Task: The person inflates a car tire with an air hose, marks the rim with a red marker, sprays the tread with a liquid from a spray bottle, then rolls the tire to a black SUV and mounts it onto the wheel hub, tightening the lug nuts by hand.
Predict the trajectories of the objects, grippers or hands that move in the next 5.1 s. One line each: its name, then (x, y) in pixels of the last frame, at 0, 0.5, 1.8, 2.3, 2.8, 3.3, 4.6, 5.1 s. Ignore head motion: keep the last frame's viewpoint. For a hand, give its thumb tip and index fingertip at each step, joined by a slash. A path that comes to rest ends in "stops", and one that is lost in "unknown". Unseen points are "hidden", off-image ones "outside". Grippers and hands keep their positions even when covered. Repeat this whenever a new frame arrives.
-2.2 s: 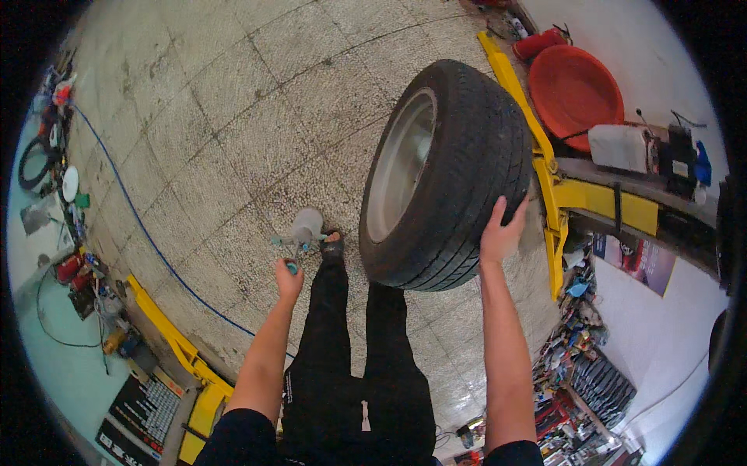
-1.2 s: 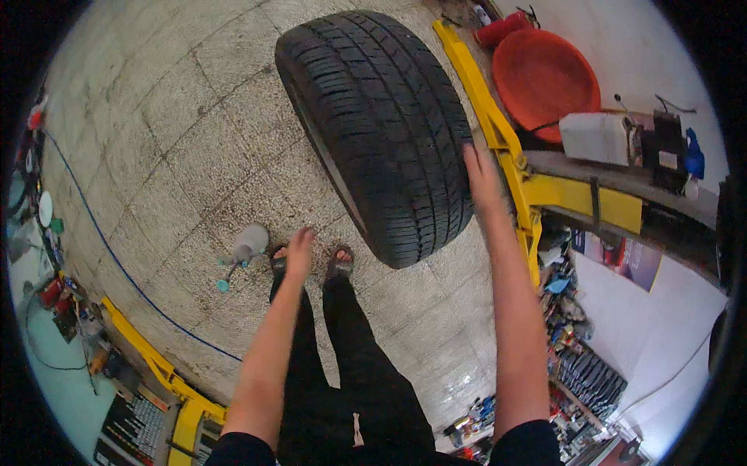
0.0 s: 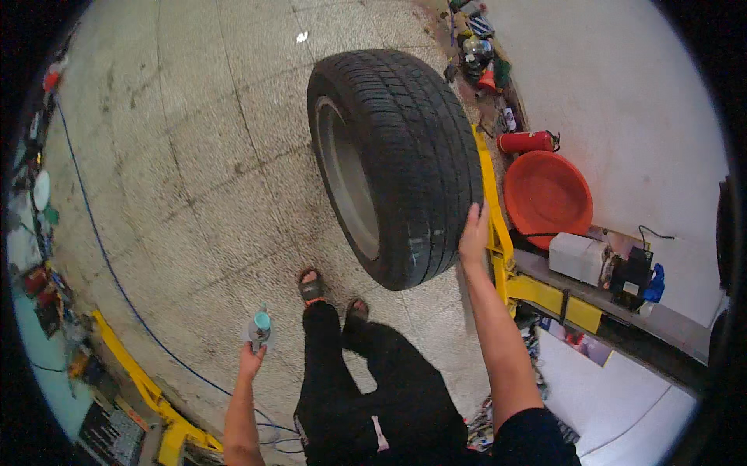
black car tire on silver rim: (394, 167) (385, 95) (384, 56) (388, 60) (387, 62) (388, 63) (389, 60) (389, 55)
pump spray bottle with teal knob: (258, 331) (266, 258) (314, 103) (279, 207) (294, 249) (300, 248) (299, 249) (289, 249)
left hand: (264, 347)/(254, 342) (239, 286)/(256, 293) (294, 78)/(307, 112) (272, 205)/(280, 221) (296, 256)/(300, 271) (301, 254)/(303, 269) (300, 257)/(304, 271) (288, 257)/(296, 270)
right hand: (476, 201)/(480, 190) (422, 59)/(444, 62) (419, 40)/(439, 36) (426, 45)/(445, 40) (426, 47)/(446, 42) (426, 47)/(446, 43) (427, 45)/(446, 41) (424, 39)/(444, 35)

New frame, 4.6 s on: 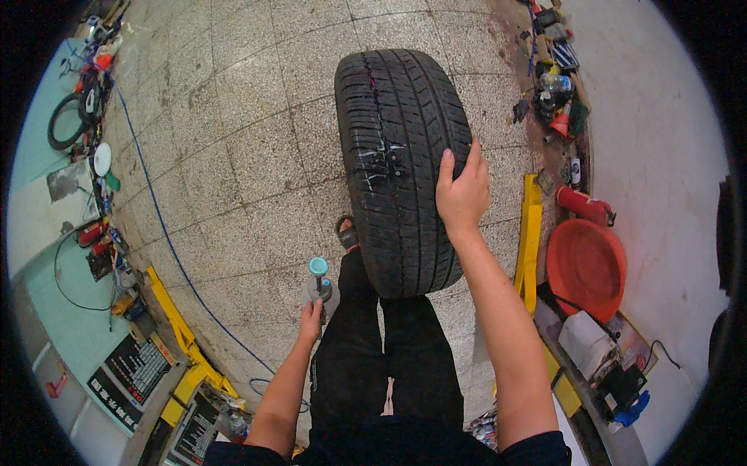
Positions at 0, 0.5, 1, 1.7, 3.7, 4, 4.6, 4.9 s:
black car tire on silver rim: (403, 170) (403, 165) (403, 157) (384, 121) outside stops
pump spray bottle with teal knob: (321, 291) (314, 289) (313, 287) (293, 274) outside outside (264, 144) (273, 158)
left hand: (320, 300)/(321, 308) (310, 297)/(316, 306) (308, 294)/(314, 303) (287, 283)/(296, 293) outside outside/(247, 6) (266, 149)/(260, 164) (272, 166)/(269, 179)
right hand: (448, 155)/(479, 141) (446, 147)/(477, 133) (445, 135)/(476, 122) (429, 76)/(452, 74) outside stops

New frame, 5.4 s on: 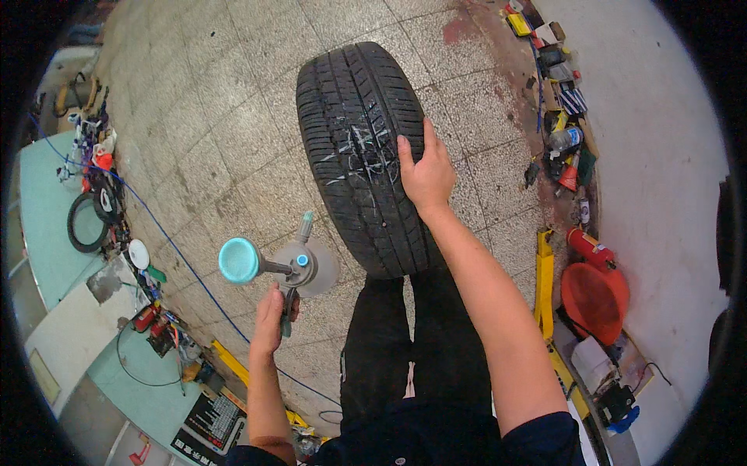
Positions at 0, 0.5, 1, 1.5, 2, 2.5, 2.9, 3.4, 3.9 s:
pump spray bottle with teal knob: (302, 267) (315, 275) (318, 281) (331, 321) (330, 314) stops
left hand: (276, 290)/(294, 296) (284, 296)/(301, 304) (329, 304)/(322, 302) (341, 335)/(330, 335) (342, 330)/(337, 327) stops

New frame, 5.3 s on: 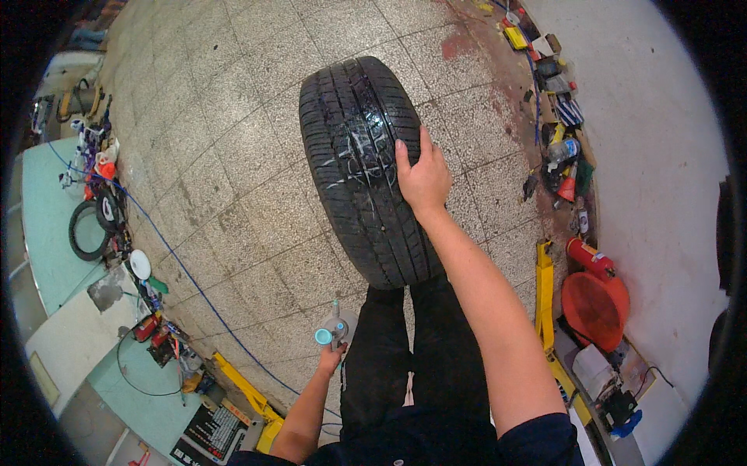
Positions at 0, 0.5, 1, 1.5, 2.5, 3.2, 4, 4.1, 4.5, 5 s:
black car tire on silver rim: (368, 170) (364, 146) (350, 102) (393, 54) (309, 61) (292, 4) outside outside outside outside
pump spray bottle with teal knob: (336, 327) (352, 304) (415, 245) (490, 153) hidden hidden hidden hidden hidden hidden
left hand: (348, 344)/(336, 337) (360, 324)/(352, 316) (436, 265)/(432, 252) (483, 172)/(478, 160) (305, 157)/(316, 161) (304, 26)/(307, 48) (130, 162)/(133, 170) (125, 153)/(130, 162) (116, 70)/(121, 73) (109, 73)/(112, 76)
right hand: (399, 145)/(426, 128) (381, 90)/(407, 82) (380, 130)/(414, 92) (349, 100)/(379, 44) (326, 30)/(342, 3) outside outside outside outside outside

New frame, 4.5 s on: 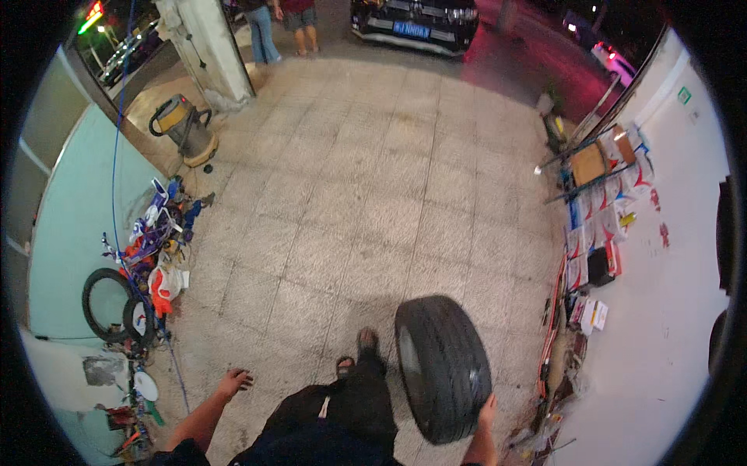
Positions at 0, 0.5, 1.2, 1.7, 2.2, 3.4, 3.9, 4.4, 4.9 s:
black car tire on silver rim: (442, 368) (421, 285) (398, 173) (364, 117) (355, 78) (317, 40) (317, 29) (319, 19) (321, 18)
left hand: (244, 378)/(246, 377) (241, 402)/(243, 407) (263, 138)/(264, 146) (290, 79)/(292, 87) (316, 59)/(318, 67) (312, 28)/(314, 37) (303, 24)/(306, 32) (307, 14)/(309, 22) (311, 18)/(312, 23)
right hand: (491, 385)/(493, 383) (491, 298)/(487, 306) (434, 170)/(438, 179) (408, 113)/(409, 124) (384, 70)/(385, 77) (347, 39)/(349, 45) (334, 28)/(336, 33) (331, 17)/(335, 21) (330, 14)/(334, 18)

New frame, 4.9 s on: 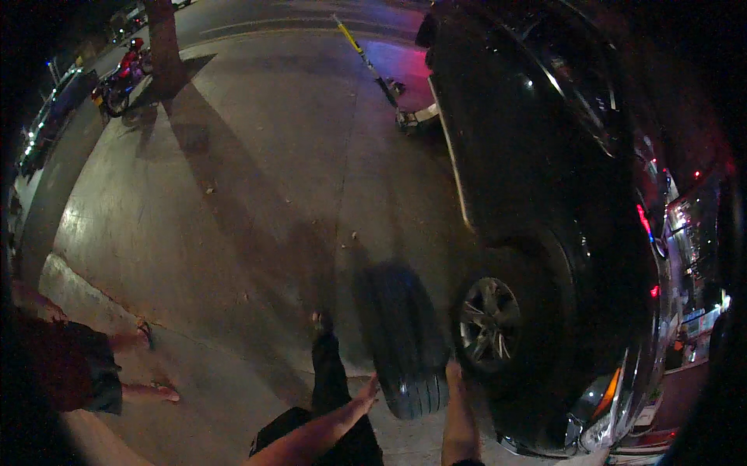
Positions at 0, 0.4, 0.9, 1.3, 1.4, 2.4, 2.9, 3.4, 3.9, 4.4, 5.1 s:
black car tire on silver rim: (403, 339) (348, 229) (313, 136) (310, 96) (308, 88) (337, 39) (351, 33) (366, 39) (380, 41) (389, 45) (395, 46)
left hand: (373, 373)/(373, 373) (324, 260)/(323, 266) (263, 141)/(269, 156) (270, 95)/(274, 105) (271, 82)/(275, 91) (321, 39)/(317, 44) (341, 29)/(338, 30) (369, 27)/(368, 26) (389, 34)/(391, 33) (391, 35)/(390, 39) (403, 38)/(407, 42)
right hand: (445, 335)/(450, 339) (392, 222)/(398, 235) (342, 122)/(346, 135) (333, 88)/(334, 101) (332, 81)/(332, 93) (342, 43)/(343, 50) (352, 40)/(354, 46) (361, 54)/(364, 57) (367, 52)/(367, 55) (378, 48)/(376, 52) (374, 52)/(375, 55)

